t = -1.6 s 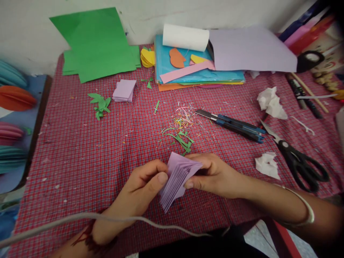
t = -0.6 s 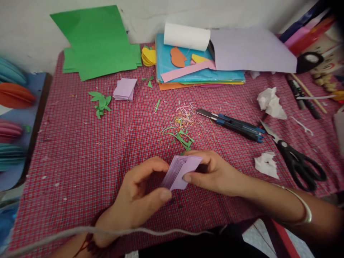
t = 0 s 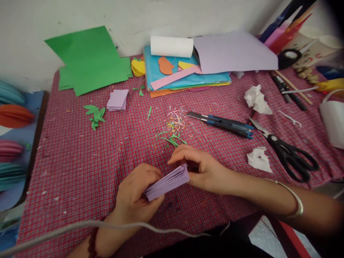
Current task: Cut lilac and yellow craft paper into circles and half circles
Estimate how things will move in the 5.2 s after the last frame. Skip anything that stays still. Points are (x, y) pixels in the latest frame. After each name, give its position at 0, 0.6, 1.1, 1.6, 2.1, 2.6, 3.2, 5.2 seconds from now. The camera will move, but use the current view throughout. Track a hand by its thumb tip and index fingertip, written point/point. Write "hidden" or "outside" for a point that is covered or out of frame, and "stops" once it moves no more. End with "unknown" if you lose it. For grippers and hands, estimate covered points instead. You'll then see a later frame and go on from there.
stack of folded lilac papers: (167, 183) (171, 186) (165, 182) (168, 171) (168, 165) (170, 170) (174, 175) (190, 212)
left hand: (162, 184)/(166, 188) (171, 185)/(174, 191) (174, 179)/(174, 177) (159, 176)/(164, 174) (161, 168)/(165, 168) (161, 174)/(164, 175) (176, 184)/(174, 186) unknown
right hand: (178, 175)/(170, 168) (181, 180)/(183, 185) (183, 176)/(186, 180) (182, 170)/(185, 170) (181, 164)/(181, 168) (182, 166)/(182, 172) (177, 183)/(183, 182) (191, 225)/(167, 227)

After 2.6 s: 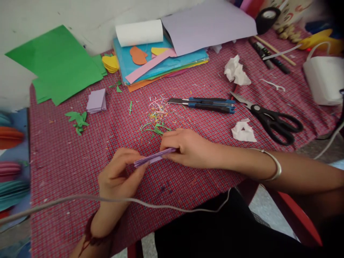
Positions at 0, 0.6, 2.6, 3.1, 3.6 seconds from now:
stack of folded lilac papers: (154, 158) (157, 161) (171, 191) (150, 171) (149, 166)
left hand: (146, 163)/(147, 163) (161, 170)/(159, 171) unknown
right hand: (166, 152)/(167, 158) (157, 167)/(163, 166) (171, 201)/(148, 207) (161, 172)/(153, 168) (160, 165)/(165, 164)

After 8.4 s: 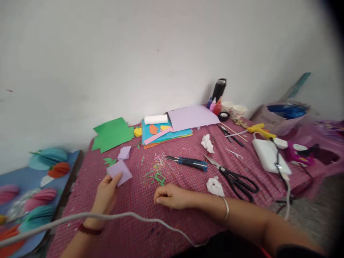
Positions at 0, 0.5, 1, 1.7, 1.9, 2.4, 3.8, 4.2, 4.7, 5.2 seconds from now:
stack of folded lilac papers: (120, 173) (145, 156) (147, 157) (134, 191) stops
folded lilac paper piece: hidden hidden hidden (170, 162) (170, 164) (169, 165) (171, 178) (169, 178) (167, 180) (168, 174)
orange half-circle paper template: (154, 130) (154, 130) (154, 130) (154, 130) (154, 130) hidden (167, 178) (167, 179) (168, 182) (167, 177)
left hand: (124, 172)/(123, 168) (149, 156)/(145, 150) (149, 158)/(147, 153) (141, 160)/(142, 157) (150, 130)/(157, 127) (157, 130)/(159, 132) (163, 180)/(162, 182) (163, 184)/(164, 180) (163, 185)/(164, 185) (156, 182)/(157, 177)
right hand: (159, 200)/(158, 204) (153, 160)/(146, 148) (152, 163)/(150, 158) (172, 160)/(172, 163) (172, 161)/(173, 165) (173, 164)/(173, 165) (172, 182)/(172, 183) (176, 178)/(175, 181) (177, 185)/(173, 185) (173, 178)/(177, 179)

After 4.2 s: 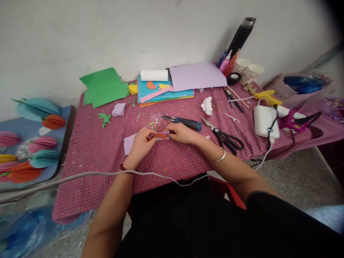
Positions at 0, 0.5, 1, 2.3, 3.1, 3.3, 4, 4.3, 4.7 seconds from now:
left hand: (156, 138)/(158, 136) (156, 139)/(157, 140) (149, 136)/(151, 132) (157, 136)/(156, 134) (152, 132)/(154, 133) (152, 132)/(154, 135) stops
right hand: (169, 134)/(168, 137) (169, 140)/(165, 139) (166, 133)/(169, 135) (157, 132)/(161, 131) (159, 132)/(165, 133) stops

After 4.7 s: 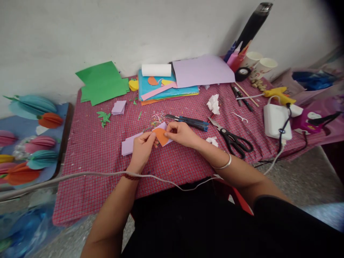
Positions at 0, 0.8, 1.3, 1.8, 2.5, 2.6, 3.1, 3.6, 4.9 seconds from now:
left hand: (155, 134)/(159, 138) (156, 134)/(158, 138) (157, 135)/(158, 139) (164, 140)/(161, 144) (162, 139)/(162, 136) (162, 140)/(162, 136) (163, 141)/(161, 138) (162, 141)/(160, 142) (157, 135)/(158, 142)
right hand: (165, 134)/(169, 136) (163, 134)/(164, 125) (161, 139)/(160, 136) (163, 137)/(161, 136) (162, 140)/(160, 138) (162, 141)/(160, 139) (162, 143)/(162, 142) (164, 142)/(159, 141) (161, 141)/(161, 140)

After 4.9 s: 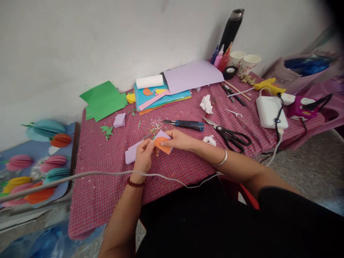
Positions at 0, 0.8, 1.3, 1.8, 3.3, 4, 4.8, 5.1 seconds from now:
folded lilac paper piece: (163, 140) (147, 135) (139, 154) (123, 188) (138, 242) (144, 235) (146, 231) (145, 233)
orange half-circle paper template: (162, 144) (149, 138) (140, 158) (126, 192) (144, 245) (150, 238) (151, 232) (150, 236)
black-handled scissors: (227, 135) (225, 135) hidden hidden (188, 249) (188, 244) (187, 241) (187, 240)
left hand: (155, 141)/(157, 147) (152, 142)/(149, 141) (143, 163)/(140, 159) (130, 196)/(130, 191) (153, 244)/(147, 243) (157, 236)/(153, 238) (159, 232)/(155, 235) (158, 234)/(154, 238)
right hand: (160, 146)/(160, 145) (229, 141)/(227, 135) unknown

